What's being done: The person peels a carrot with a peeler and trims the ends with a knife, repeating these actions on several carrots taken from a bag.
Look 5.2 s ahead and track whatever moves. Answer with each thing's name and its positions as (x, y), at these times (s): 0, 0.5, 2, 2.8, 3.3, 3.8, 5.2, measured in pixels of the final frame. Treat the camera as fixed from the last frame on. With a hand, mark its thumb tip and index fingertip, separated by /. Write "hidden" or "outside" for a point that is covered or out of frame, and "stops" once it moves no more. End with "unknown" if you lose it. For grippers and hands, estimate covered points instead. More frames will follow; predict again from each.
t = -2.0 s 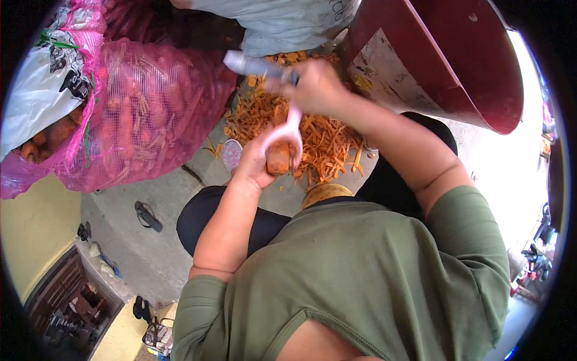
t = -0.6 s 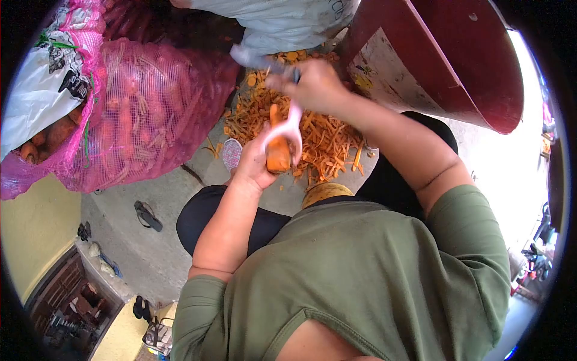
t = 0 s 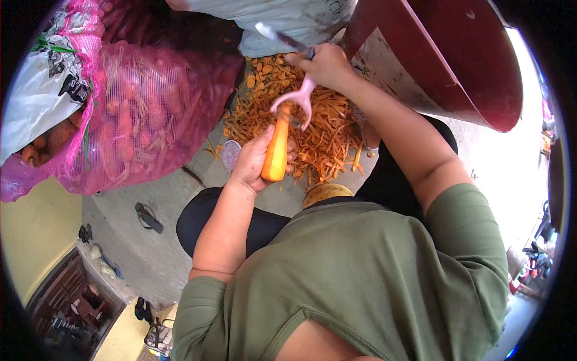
pink Y-shaped peeler: (301, 96) (306, 75) (311, 140) (325, 188) (328, 189) (322, 182) (320, 182)
black-handled knife: (287, 41) (303, 24) (297, 115) (290, 130) (290, 152) (284, 144) (285, 139)
slender carrot: (278, 144) (278, 146) (254, 125) (284, 173) (276, 153) (274, 146) (273, 158)
left hand: (269, 127)/(288, 124) (281, 134)/(288, 128) (262, 127)/(257, 118) (302, 189)/(295, 170) (292, 164)/(282, 150) (285, 157)/(278, 148) (290, 155)/(285, 145)
right hand: (292, 55)/(316, 61) (297, 42)/(321, 52) (313, 131)/(318, 130) (305, 169)/(314, 173) (319, 179)/(319, 174) (309, 166)/(313, 163) (307, 161)/(318, 154)

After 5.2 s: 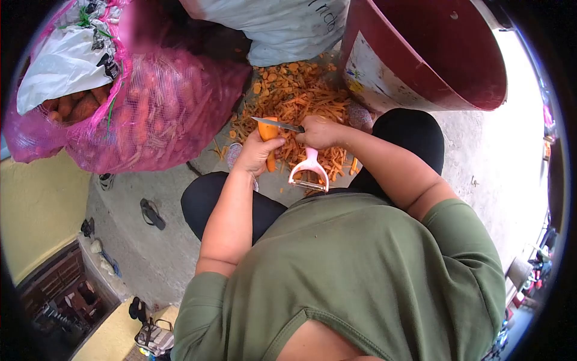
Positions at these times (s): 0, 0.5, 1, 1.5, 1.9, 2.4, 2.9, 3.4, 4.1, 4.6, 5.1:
pink Y-shaped peeler: (310, 164) (309, 166) (314, 141) (313, 152) (311, 155) (313, 160) (301, 142) (297, 117) (288, 134) (283, 138) (284, 146)
black-handled knife: (279, 125) (279, 129) (305, 108) (296, 119) (290, 121) (287, 128) (284, 101) (299, 71) (270, 83) (265, 86) (265, 96)
slender carrot: (269, 140) (271, 144) (273, 148) outside hidden hidden hidden hidden hidden hidden hidden
tapered carrot: hidden hidden hidden hidden hidden hidden (73, 110) (260, 131) (278, 151) (277, 152) (279, 158)
left hand: (283, 137)/(280, 130) (286, 141)/(282, 137) (288, 149)/(284, 140) (288, 54)/(294, 13) (87, 86)/(86, 89) (102, 67)/(91, 58) (79, 102)/(56, 114) (246, 125)/(267, 128) (265, 132)/(280, 132) (270, 138)/(281, 140) (266, 136)/(283, 140)
right hand: (298, 143)/(309, 140) (302, 137)/(313, 133) (323, 132)/(327, 128) (321, 137)/(322, 131) (312, 136)/(320, 130) (311, 136)/(317, 131) (299, 118)/(314, 117) (291, 89)/(309, 103) (287, 98)/(300, 94) (282, 103)/(293, 104) (281, 113)/(288, 107)

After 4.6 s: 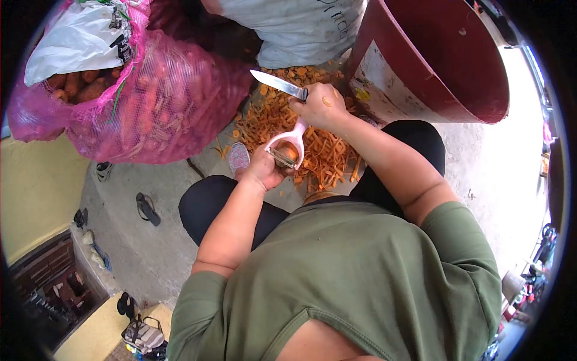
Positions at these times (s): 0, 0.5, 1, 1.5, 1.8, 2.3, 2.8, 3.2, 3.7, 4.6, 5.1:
pink Y-shaped peeler: (294, 137) (295, 145) (295, 146) (300, 123) (312, 107) (319, 95) (313, 103) (311, 115) (304, 128) (297, 140) (316, 100)
black-handled knife: (280, 85) (279, 95) (277, 98) (294, 75) (308, 65) (325, 54) (318, 61) (303, 71) (289, 83) (281, 93) (318, 57)
right hand: (296, 103)/(306, 105) (294, 113)/(300, 108) (295, 114)/(306, 107) (292, 96)/(317, 103) (311, 85)/(332, 89) (321, 75)/(338, 83) (311, 85)/(327, 88) (309, 88)/(325, 92) (299, 99)/(313, 100) (292, 105)/(304, 105) (319, 85)/(331, 85)

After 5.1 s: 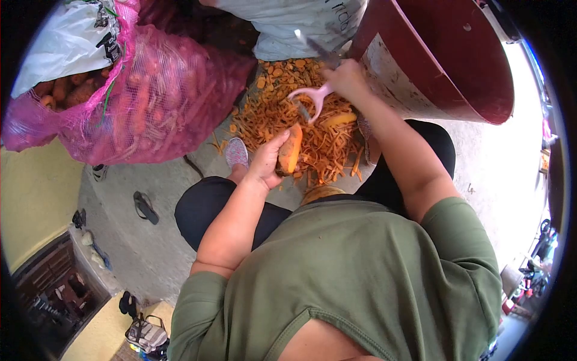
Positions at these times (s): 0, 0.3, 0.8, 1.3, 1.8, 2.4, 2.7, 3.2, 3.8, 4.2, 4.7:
pink Y-shaped peeler: (317, 95) (314, 97) (314, 98) (301, 134) (311, 112) (303, 119) (319, 91) (305, 114) (317, 101) (323, 94) (314, 161)
black-handled knife: (319, 50) (312, 53) (309, 50) (283, 85) (299, 67) (294, 70) (323, 49) (296, 66) (315, 61) (327, 56) (282, 130)
tapered carrot: (289, 151) (288, 151) (289, 148) (290, 152) (291, 148) (289, 149) (289, 147) (289, 146) (289, 146) (285, 145) (280, 138)
left hand: (284, 132)/(297, 135) (282, 133)/(295, 137) (281, 131)/(296, 136) (281, 130)/(296, 133) (282, 133)/(297, 137) (280, 132)/(295, 136) (280, 132)/(295, 136) (280, 133)/(295, 135) (283, 134)/(295, 137) (289, 136)/(294, 139) (287, 148)/(275, 135)
right hand: (321, 79)/(333, 79) (320, 72)/(332, 75) (318, 77)/(329, 78) (303, 91)/(312, 90) (313, 85)/(323, 86) (306, 88)/(315, 90) (328, 66)/(335, 71) (308, 85)/(319, 87) (318, 82)/(328, 82) (333, 75)/(344, 78) (305, 148)/(314, 143)

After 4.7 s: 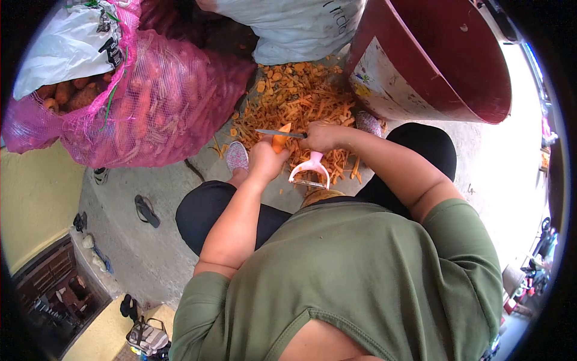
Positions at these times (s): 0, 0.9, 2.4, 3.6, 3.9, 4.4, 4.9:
pink Y-shaped peeler: (313, 164) (316, 152) (315, 164) (318, 152) (318, 166) (313, 173) (315, 171)
black-handled knife: (281, 134) (283, 108) (289, 131) (287, 117) (277, 136) stops
left hand: (287, 151)/(275, 138) (283, 148)/(273, 133) (295, 158)/(295, 153) (291, 148)/(285, 133) (293, 150)/(287, 129) (293, 150)/(289, 136) (293, 149)/(288, 144)
right hand: (304, 151)/(313, 146) (299, 133)/(302, 136) (317, 133)/(323, 134) (308, 129)/(317, 129) (297, 145)/(309, 142) stops

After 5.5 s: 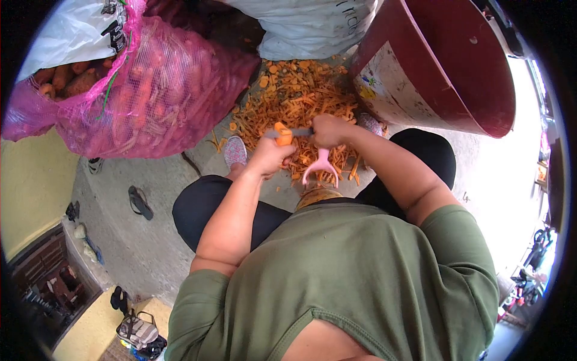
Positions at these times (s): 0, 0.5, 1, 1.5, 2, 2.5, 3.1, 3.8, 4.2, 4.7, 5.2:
pink Y-shaped peeler: (322, 164) (326, 139) (322, 163) (324, 147) (348, 175) (320, 144) (315, 155) (331, 136) (316, 119) (316, 104) (303, 132)
black-handled knife: (292, 133) (301, 100) (286, 124) (299, 109) (326, 119) (310, 98) (298, 112) (318, 83) (312, 62) (317, 50) (287, 80)
thick carrot: hidden hidden hidden hidden hidden hidden hidden (266, 103) (293, 121) (284, 135) (291, 146)
left hand: (297, 149)/(293, 142) (284, 130)/(290, 129) (295, 141)/(290, 132) (288, 138)/(277, 124) (302, 140)/(293, 120) (418, 65)/(408, 34) (95, 71)/(89, 66) (249, 118)/(261, 101) (279, 117)/(291, 112) (272, 121)/(291, 121) (279, 122)/(299, 125)
right hand: (311, 137)/(321, 133) (319, 119)/(323, 121) (307, 137)/(320, 135) (319, 133)/(323, 129) (337, 149)/(338, 153) (329, 136)/(330, 129) (316, 127)/(327, 130) (321, 111)/(326, 122) (324, 87)/(331, 94) (327, 78)/(336, 76) (306, 96)/(313, 92)

